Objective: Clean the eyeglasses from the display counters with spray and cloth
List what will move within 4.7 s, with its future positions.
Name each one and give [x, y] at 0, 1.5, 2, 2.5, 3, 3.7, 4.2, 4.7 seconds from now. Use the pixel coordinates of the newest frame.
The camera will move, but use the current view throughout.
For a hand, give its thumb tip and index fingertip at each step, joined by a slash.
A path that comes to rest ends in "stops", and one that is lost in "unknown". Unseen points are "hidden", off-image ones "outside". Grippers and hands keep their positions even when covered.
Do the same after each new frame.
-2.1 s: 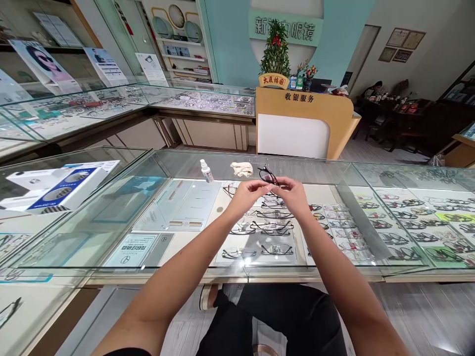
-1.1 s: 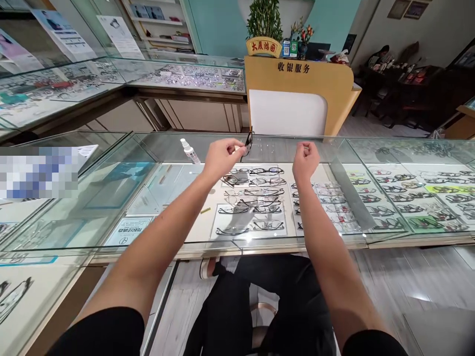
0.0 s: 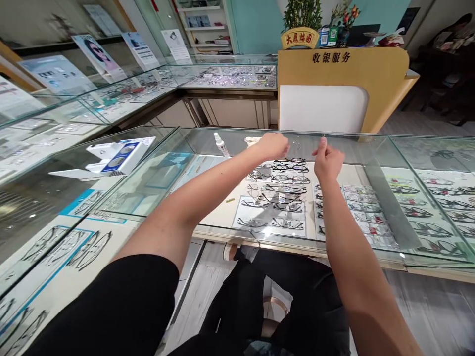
dark-framed eyeglasses: hidden [279, 154] [280, 156] [275, 149] [276, 152] [260, 144] [270, 149] [273, 151]
left hand: [282, 155]/[283, 155] [276, 159]/[272, 162] [278, 161]/[275, 163] [272, 155]/[270, 160] [275, 157]/[273, 161] [262, 145]/[262, 148] [271, 155]/[270, 156] [273, 157]/[274, 157]
right hand: [322, 138]/[313, 157] [284, 162]/[285, 152] [280, 163]/[286, 157] [304, 146]/[305, 149] [277, 158]/[282, 151] [293, 155]/[304, 145] [272, 161]/[271, 152] [271, 160]/[269, 155]

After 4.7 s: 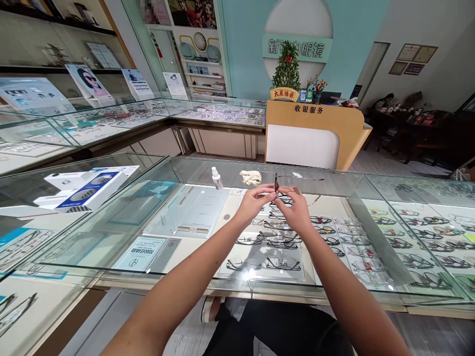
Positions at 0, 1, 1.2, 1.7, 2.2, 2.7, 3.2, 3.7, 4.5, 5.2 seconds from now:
dark-framed eyeglasses: [276, 189] [286, 185] [283, 185] [277, 187] [271, 193] [283, 186] [295, 182] stops
small white spray bottle: [217, 178] [227, 173] [254, 187] [257, 195] [258, 195] [266, 200] [220, 175] [210, 179] stops
left hand: [277, 195]/[277, 194] [238, 178]/[232, 174] [251, 174]/[256, 186] [259, 182]/[259, 200] [260, 184]/[260, 200] [275, 198]/[266, 210] [225, 179]/[223, 175] [216, 182]/[212, 177] [260, 188]/[259, 172] [243, 178]/[246, 170]
right hand: [275, 197]/[272, 192] [284, 191]/[281, 190] [281, 192]/[279, 191] [279, 193]/[272, 194] [276, 198]/[266, 201] [286, 188]/[278, 192] [296, 183]/[288, 185] stops

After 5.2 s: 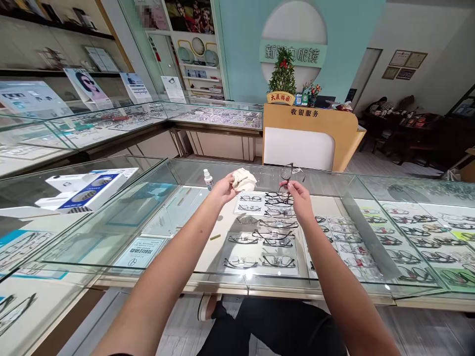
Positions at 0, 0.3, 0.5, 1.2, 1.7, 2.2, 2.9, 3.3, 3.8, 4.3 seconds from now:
dark-framed eyeglasses: [286, 182] [285, 183] [283, 184] [278, 187] [268, 192] [266, 194] [265, 195] [263, 198] stops
cream cleaning cloth: [244, 180] [245, 184] [248, 189] [249, 186] [252, 188] stops
left hand: [239, 179]/[242, 172] [242, 181]/[245, 175] [252, 182]/[249, 177] [248, 177]/[248, 179] [257, 180]/[264, 184] [259, 182]/[265, 192] [265, 192]/[265, 192] [259, 183]/[261, 193] [262, 185]/[261, 190] [263, 188]/[263, 189]
right hand: [288, 183]/[282, 186] [287, 184]/[281, 187] [285, 185]/[280, 188] [281, 187]/[275, 192] [270, 193]/[266, 200] [268, 196]/[263, 202] [267, 196]/[262, 204] [263, 199]/[258, 206] stops

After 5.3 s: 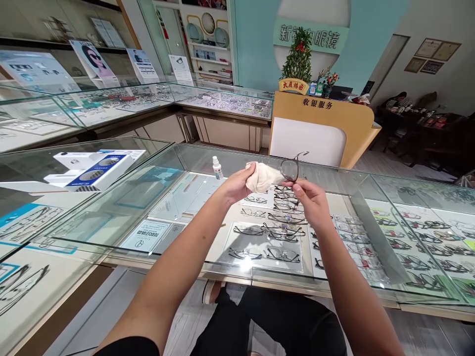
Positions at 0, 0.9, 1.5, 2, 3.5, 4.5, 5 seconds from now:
dark-framed eyeglasses: [289, 180] [273, 183] [285, 186] [283, 186] [288, 182] [288, 184] [284, 190]
cream cleaning cloth: [263, 178] [263, 200] [279, 206] [283, 205] [282, 204] [281, 204] [274, 184]
left hand: [259, 163]/[266, 172] [268, 187]/[265, 197] [283, 189]/[278, 201] [285, 205]/[287, 197] [289, 206]/[282, 200] [282, 191]/[284, 193] [269, 176]/[272, 176]
right hand: [294, 187]/[284, 188] [281, 195]/[276, 187] [285, 188]/[282, 189] [285, 187]/[280, 190] [290, 183]/[284, 184] [289, 184]/[285, 188] [287, 186]/[282, 192]

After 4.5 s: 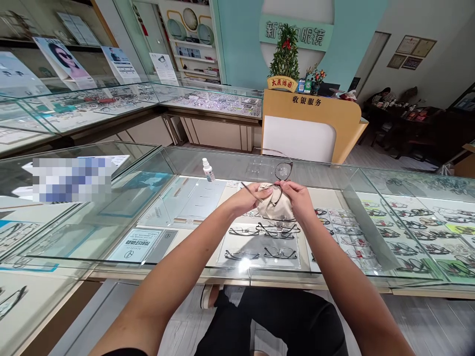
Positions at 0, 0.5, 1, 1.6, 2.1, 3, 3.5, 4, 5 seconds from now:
dark-framed eyeglasses: [280, 182] [277, 188] [270, 194] [269, 195] [270, 194] [272, 190] [293, 178] [265, 202] [277, 186]
cream cleaning cloth: [275, 203] [266, 183] [269, 186] [274, 186] [274, 185] [275, 182] [256, 182] [243, 217] [263, 208]
left hand: [275, 189]/[277, 191] [261, 176]/[264, 175] [268, 179]/[271, 183] [273, 183]/[269, 186] [272, 185]/[268, 185] [268, 177]/[270, 180] [250, 168]/[254, 173] [254, 195]/[247, 204] [267, 194]/[266, 200]
right hand: [282, 182]/[278, 187] [279, 184]/[275, 191] [269, 193]/[267, 198] [268, 194]/[266, 201] [270, 191]/[268, 199] [273, 187]/[269, 196] [297, 180]/[291, 183] [282, 201]/[271, 202] [277, 187]/[277, 198]

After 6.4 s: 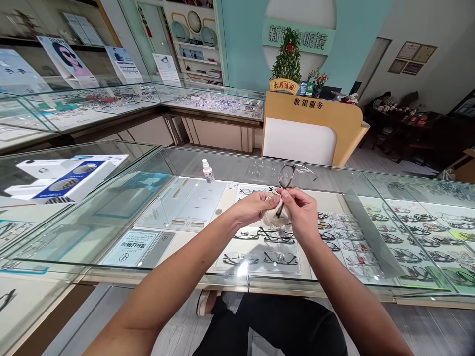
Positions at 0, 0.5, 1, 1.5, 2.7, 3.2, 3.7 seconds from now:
dark-framed eyeglasses: [284, 189] [287, 187] [286, 185] [286, 184] [303, 175] stops
cream cleaning cloth: [278, 211] [280, 207] [280, 203] [281, 203] [258, 178] [242, 174] [257, 190]
left hand: [281, 199]/[279, 208] [286, 207]/[290, 197] [282, 193]/[287, 194] [285, 194]/[286, 191] [251, 166]/[253, 168] [246, 176]/[246, 168] [261, 191]/[260, 172]
right hand: [282, 193]/[278, 196] [289, 187]/[284, 188] [288, 187]/[284, 189] [287, 187]/[282, 187] [307, 177]/[300, 177] [305, 179]/[297, 178] [312, 178]/[300, 182]

